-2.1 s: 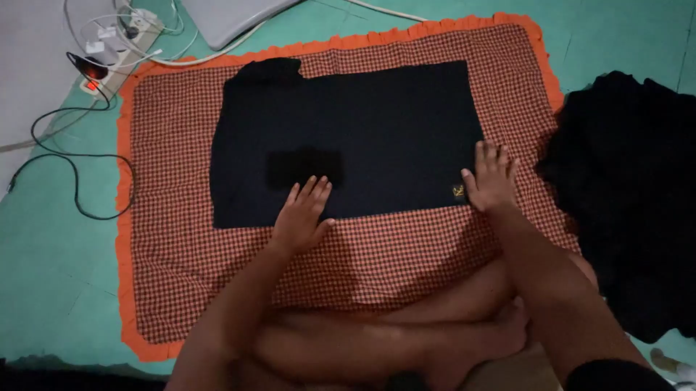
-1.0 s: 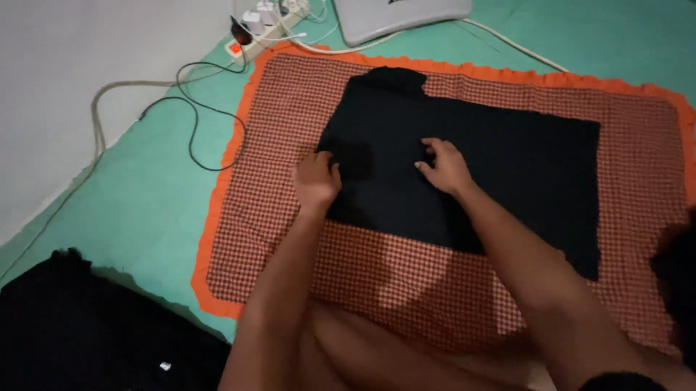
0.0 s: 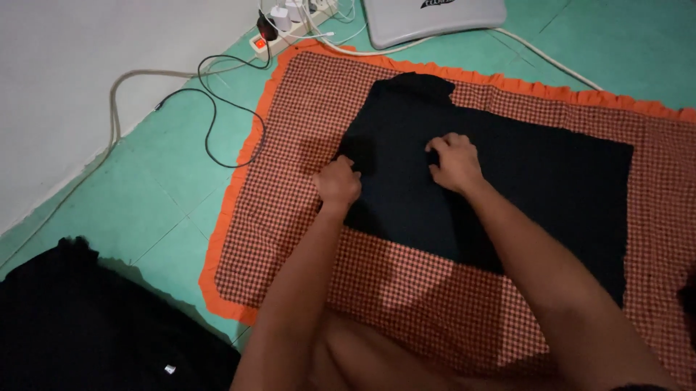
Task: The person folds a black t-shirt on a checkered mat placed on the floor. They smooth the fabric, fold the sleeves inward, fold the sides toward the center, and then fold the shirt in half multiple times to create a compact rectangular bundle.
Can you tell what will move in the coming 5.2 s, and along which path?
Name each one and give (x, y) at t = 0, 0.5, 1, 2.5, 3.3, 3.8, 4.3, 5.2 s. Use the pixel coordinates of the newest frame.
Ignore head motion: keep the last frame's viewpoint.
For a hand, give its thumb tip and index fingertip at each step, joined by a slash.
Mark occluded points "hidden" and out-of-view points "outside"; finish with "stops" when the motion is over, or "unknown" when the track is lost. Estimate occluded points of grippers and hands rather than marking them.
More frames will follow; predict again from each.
left hand: (355, 166)/(347, 175) (344, 155)/(346, 159) (369, 182)/(363, 164) (350, 205)/(343, 194) (346, 217)/(340, 211) (365, 185)/(357, 176) (391, 210)/(379, 169) (447, 191)/(447, 151)
right hand: (431, 167)/(429, 151) (399, 151)/(388, 136) (402, 153)/(420, 140) (407, 225)/(402, 218) (407, 238)/(405, 235) (402, 223)/(398, 213) (393, 230)/(424, 189) (453, 199)/(464, 164)

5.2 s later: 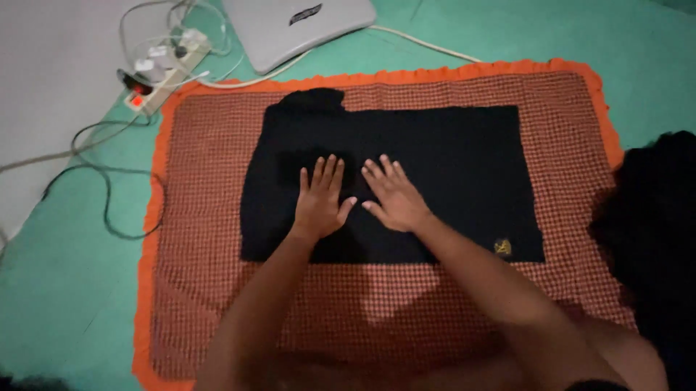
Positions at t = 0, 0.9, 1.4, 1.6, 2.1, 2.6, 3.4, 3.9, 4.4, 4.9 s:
left hand: (355, 200)/(342, 162) (403, 197)/(390, 158) (398, 200)/(386, 161) (398, 201)/(386, 162) (307, 149)/(294, 122) (267, 123)/(253, 108) (398, 177)/(381, 140) (401, 180)/(383, 140) (401, 178)/(383, 139) (310, 119)/(278, 100)
right hand: (362, 206)/(362, 169) (431, 190)/(440, 154) (477, 166)/(498, 130) (429, 210)/(436, 171) (428, 209)/(433, 171) (426, 209)/(431, 171) (427, 213)/(433, 173) (442, 148)/(448, 114) (448, 164)/(452, 127) (447, 162)/(456, 126)

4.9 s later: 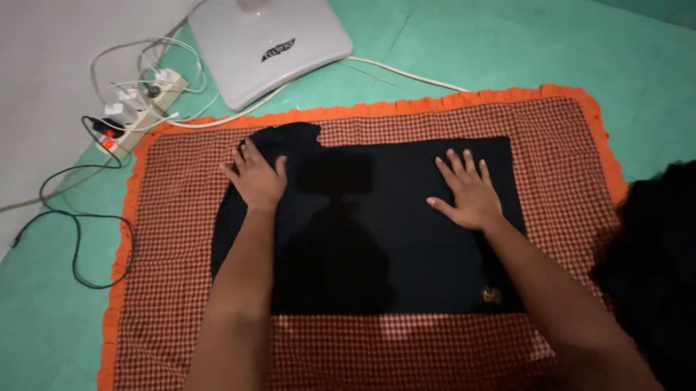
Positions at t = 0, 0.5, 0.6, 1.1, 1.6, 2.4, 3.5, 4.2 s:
black t-shirt: (368, 226) (368, 226) (368, 228) (371, 240) (371, 264) (356, 271) (321, 275) (337, 271)
left hand: (283, 156)/(248, 139) (306, 164)/(313, 144) (307, 162)/(313, 142) (294, 175)/(299, 161) (286, 247)/(286, 244) (244, 245)/(237, 234) (228, 232)/(218, 210) (220, 225)/(213, 208)
right hand: (428, 201)/(437, 161) (478, 162)/(470, 133) (475, 163)/(476, 140) (488, 168)/(489, 152) (509, 234)/(506, 223) (411, 233)/(408, 216) (239, 271)/(229, 266) (258, 320)/(241, 315)

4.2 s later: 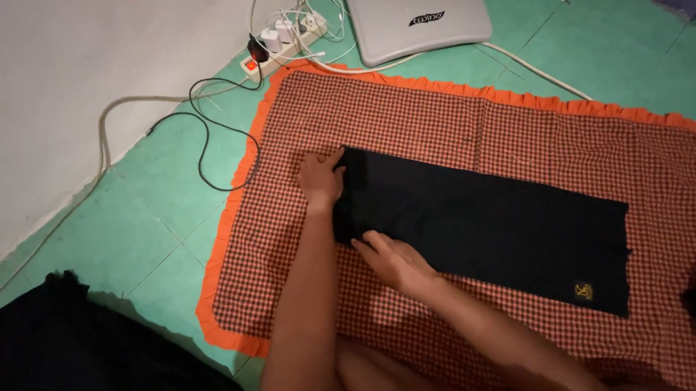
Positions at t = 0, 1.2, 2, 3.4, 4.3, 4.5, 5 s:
black t-shirt: (476, 226) (477, 230) (486, 242) (481, 235) stops
left hand: (342, 167)/(341, 150) (335, 161)/(334, 167) (373, 301)/(367, 274) (373, 265)/(351, 256) (377, 292)/(369, 287) (378, 290)/(370, 281) (411, 283)/(396, 273)
right hand: (375, 256)/(358, 247) (403, 279)/(382, 240) (436, 300)/(436, 287) (431, 274)/(430, 269) (434, 285)/(432, 275) (437, 286)/(435, 275) (437, 285)/(438, 279)

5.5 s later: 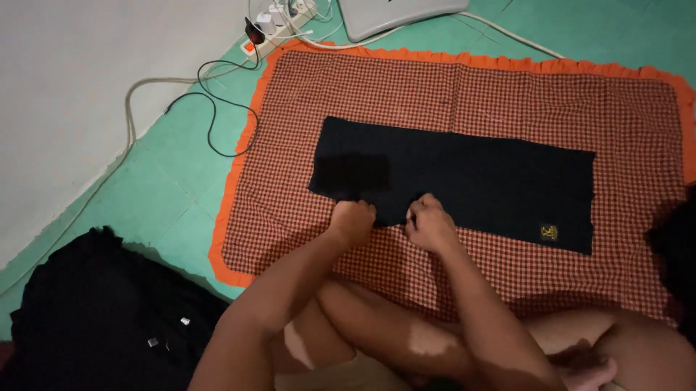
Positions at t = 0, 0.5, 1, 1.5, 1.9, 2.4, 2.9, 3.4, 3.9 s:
left hand: (366, 223)/(365, 219) (360, 193)/(362, 167) (335, 171)/(328, 150) (338, 141)/(335, 117) (344, 158)/(333, 129) (338, 169)/(335, 146) (340, 144)/(336, 121) (310, 170)/(311, 165) (321, 179)/(314, 171)
right hand: (409, 223)/(411, 218) (389, 224)/(382, 197) (386, 225)/(382, 198) (384, 232)/(375, 205) (383, 232)/(369, 214) (384, 233)/(370, 217) stops

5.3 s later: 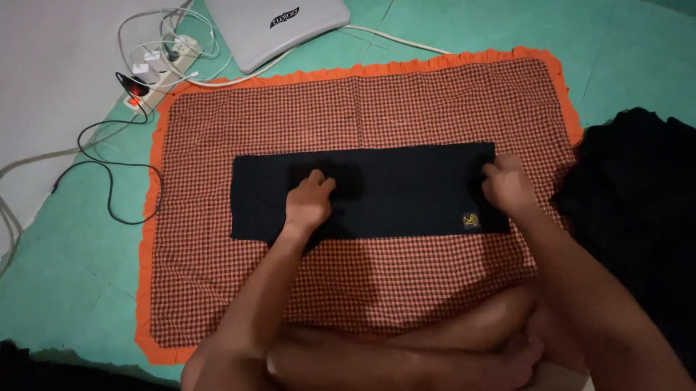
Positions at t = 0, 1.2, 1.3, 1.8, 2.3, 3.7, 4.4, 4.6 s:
left hand: (320, 190)/(329, 190) (314, 207)/(323, 196) (313, 211)/(317, 197) (259, 199)/(251, 208) (244, 202)/(246, 208) (314, 180)/(302, 158) (340, 185)/(329, 158) (323, 183)/(311, 158)
right hand: (488, 181)/(486, 174) (497, 189)/(490, 182) (497, 191)/(491, 183) (493, 192)/(489, 180) (499, 192)/(493, 180) (459, 163)/(476, 135) (404, 185)/(418, 149) (441, 186)/(454, 153)

